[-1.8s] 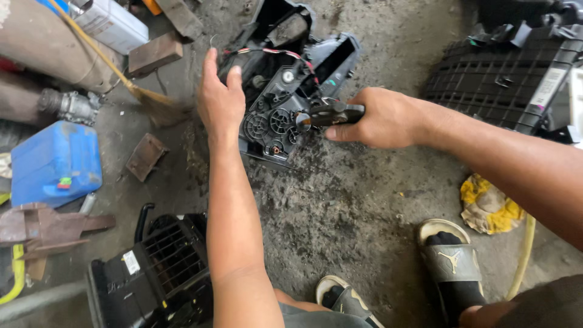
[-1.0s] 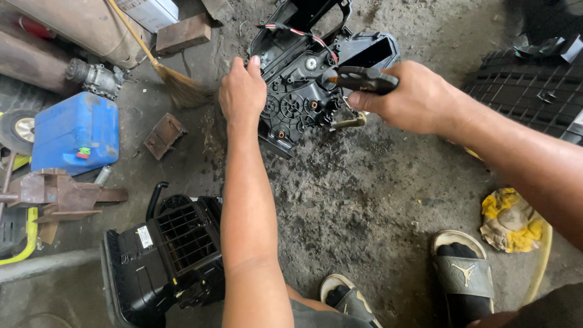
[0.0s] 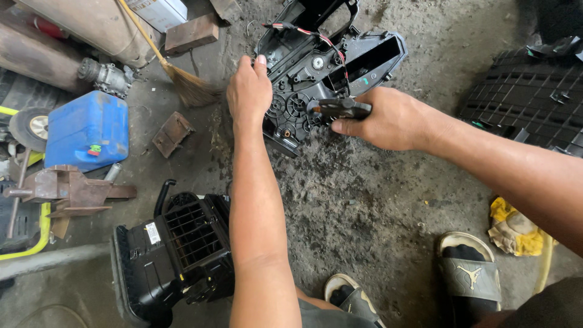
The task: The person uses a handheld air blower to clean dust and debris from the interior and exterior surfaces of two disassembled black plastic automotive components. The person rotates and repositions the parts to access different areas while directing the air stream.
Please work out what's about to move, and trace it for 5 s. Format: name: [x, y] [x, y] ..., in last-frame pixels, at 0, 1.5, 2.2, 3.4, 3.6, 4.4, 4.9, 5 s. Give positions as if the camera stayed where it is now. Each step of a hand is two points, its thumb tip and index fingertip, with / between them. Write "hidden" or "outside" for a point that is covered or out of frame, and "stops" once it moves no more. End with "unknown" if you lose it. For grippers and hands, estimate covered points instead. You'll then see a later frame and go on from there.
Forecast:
black air blow gun with yellow hose: [343, 109] [360, 120] [384, 76] [406, 50] [423, 36] [453, 38] [419, 60] [412, 65]
right hand: [333, 129]/[355, 130] [353, 137]/[386, 151] [372, 95]/[409, 115] [394, 74]/[428, 95] [407, 58]/[438, 83] [434, 58]/[464, 85] [407, 81]/[437, 103] [397, 86]/[429, 109]

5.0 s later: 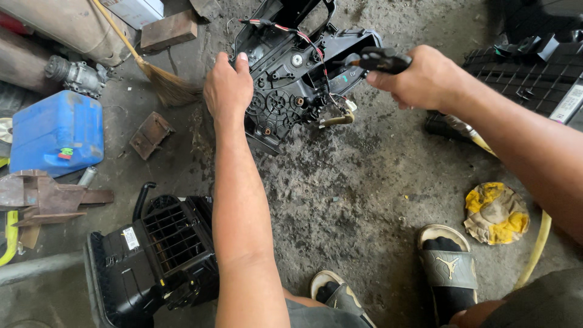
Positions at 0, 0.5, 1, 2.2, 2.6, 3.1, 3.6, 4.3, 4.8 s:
black plastic HVAC housing with wires: [295, 67] [293, 68] [293, 67] [294, 67] [295, 67] [295, 68] [297, 74] [292, 83] [300, 87]
black air blow gun with yellow hose: [383, 61] [377, 77] [381, 80] [371, 89] [375, 69] [364, 70] [393, 20] [387, 27] [386, 33]
left hand: [242, 55]/[228, 59] [241, 55]/[228, 59] [241, 54]/[228, 59] [241, 55]/[228, 59] [243, 55]/[231, 62] [241, 56]/[229, 61] [249, 62]/[236, 61] [254, 72]/[239, 72] [258, 82]/[243, 75]
right hand: [370, 82]/[400, 103] [366, 95]/[401, 112] [373, 99]/[406, 114] [363, 109]/[397, 123] [362, 91]/[396, 112] [353, 92]/[388, 110] [376, 45]/[398, 69] [372, 54]/[400, 74] [371, 62]/[403, 80]

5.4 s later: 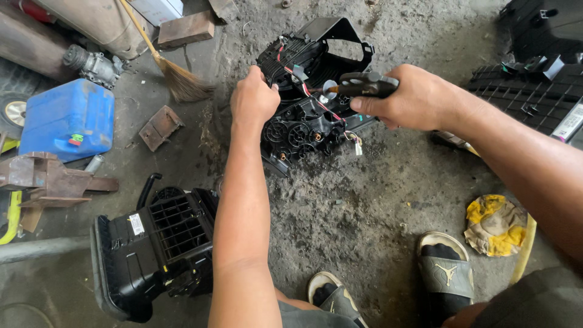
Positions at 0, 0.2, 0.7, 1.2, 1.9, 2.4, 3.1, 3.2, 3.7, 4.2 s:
black plastic HVAC housing with wires: [312, 95] [308, 97] [313, 114] [308, 118] [298, 123] [281, 126] stops
black air blow gun with yellow hose: [364, 87] [365, 93] [422, 73] [364, 115] [404, 102] [395, 150] [388, 140] [391, 143] [397, 151] [403, 165]
left hand: [274, 87]/[261, 80] [294, 83]/[281, 53] [311, 110]/[331, 83] [300, 110]/[318, 82] [273, 99]/[299, 80] [240, 98]/[264, 79] [246, 91]/[266, 75] [247, 91]/[266, 76] [248, 90]/[265, 75] [250, 88]/[264, 75]
right hand: [355, 108]/[391, 123] [352, 117]/[389, 133] [407, 101]/[452, 117] [363, 129]/[385, 130] [397, 129]/[431, 137] [390, 163]/[410, 167] [382, 151]/[402, 158] [385, 153]/[404, 160] [391, 164]/[407, 169] [394, 180]/[413, 182]

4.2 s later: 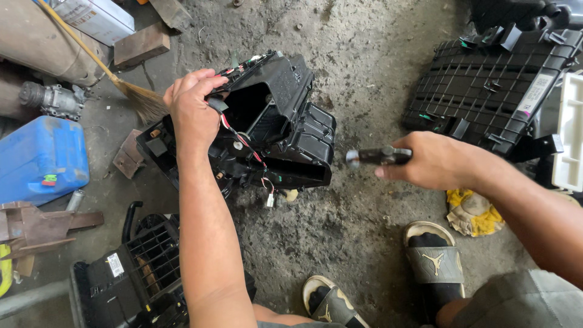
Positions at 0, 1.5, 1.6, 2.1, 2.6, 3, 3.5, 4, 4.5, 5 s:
black plastic HVAC housing with wires: [249, 128] [252, 130] [253, 130] [258, 139] [246, 138] [248, 143] [243, 141] [248, 130] [244, 130] [252, 131]
black air blow gun with yellow hose: [383, 156] [373, 114] [372, 109] [361, 83] [365, 94] [324, 80] [313, 59] [316, 57] [341, 86] [353, 102]
left hand: [211, 96]/[222, 81] [211, 110]/[224, 89] [210, 114]/[225, 92] [201, 144]/[217, 111] [242, 101]/[245, 99] [265, 125]/[263, 108] [252, 144]/[250, 124] [248, 143]/[247, 121] [245, 127]/[245, 107] [256, 108]/[257, 96]
right hand: [373, 175]/[396, 171] [356, 132]/[382, 143] [357, 128]/[382, 139] [350, 98]/[370, 112] [353, 116]/[382, 123] [311, 101]/[348, 112] [302, 72]/[334, 92] [304, 71]/[329, 90] [331, 100]/[357, 113] [342, 111]/[361, 113]

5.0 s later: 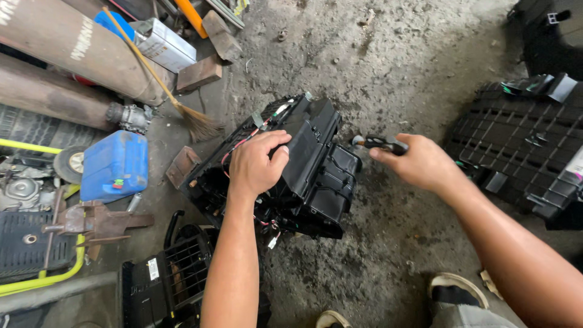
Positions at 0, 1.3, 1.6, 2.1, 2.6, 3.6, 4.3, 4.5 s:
black air blow gun with yellow hose: [383, 145] [398, 157] [405, 158] [404, 168] [408, 166] [394, 153] [407, 154] [403, 178]
left hand: [283, 148]/[287, 136] [289, 145]/[292, 134] [289, 142]/[293, 132] [289, 143]/[292, 133] [287, 147]/[291, 137] [286, 149]/[289, 138] [289, 131]/[294, 125] [293, 122]/[297, 118]
right hand: [369, 154]/[393, 154] [387, 166]/[409, 182] [394, 167]/[413, 183] [394, 179]/[414, 194] [397, 180]/[417, 194] [381, 159]/[399, 175] [393, 166]/[406, 178] [389, 195]/[404, 199]

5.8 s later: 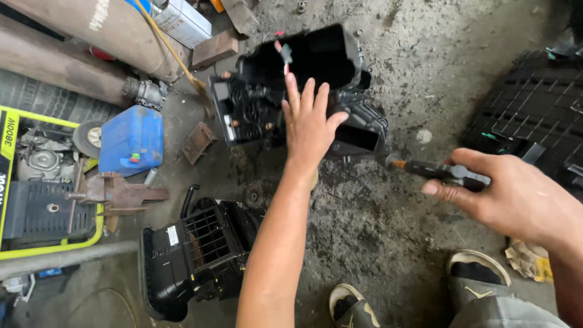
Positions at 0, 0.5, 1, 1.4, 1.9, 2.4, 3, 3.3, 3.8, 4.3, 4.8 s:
black plastic HVAC housing with wires: [296, 91] [294, 85] [301, 70] [326, 90] [325, 89] [303, 81] [304, 80] [301, 81] [304, 82] [319, 82] [325, 83]
black air blow gun with yellow hose: [442, 172] [418, 167] [491, 173] [460, 162] [493, 123] [478, 119] [418, 142] [404, 149] [371, 175] [410, 149] [429, 139]
left hand: [346, 116]/[325, 85] [357, 142]/[340, 118] [344, 100]/[318, 89] [334, 86]/[306, 74] [324, 61]/[302, 48] [279, 42]/[270, 43] [277, 47]/[271, 44] [272, 50]/[267, 49] [277, 50]/[270, 52] [299, 48]/[289, 51] [312, 50]/[302, 48]
right hand: [433, 190]/[467, 170] [404, 181]/[433, 166] [462, 192]/[491, 185] [432, 183]/[460, 180] [465, 139]/[502, 151] [456, 134]/[487, 145] [403, 154]/[434, 154] [393, 160]/[423, 159] [359, 191]/[387, 191] [391, 162]/[415, 152] [407, 155]/[437, 158]

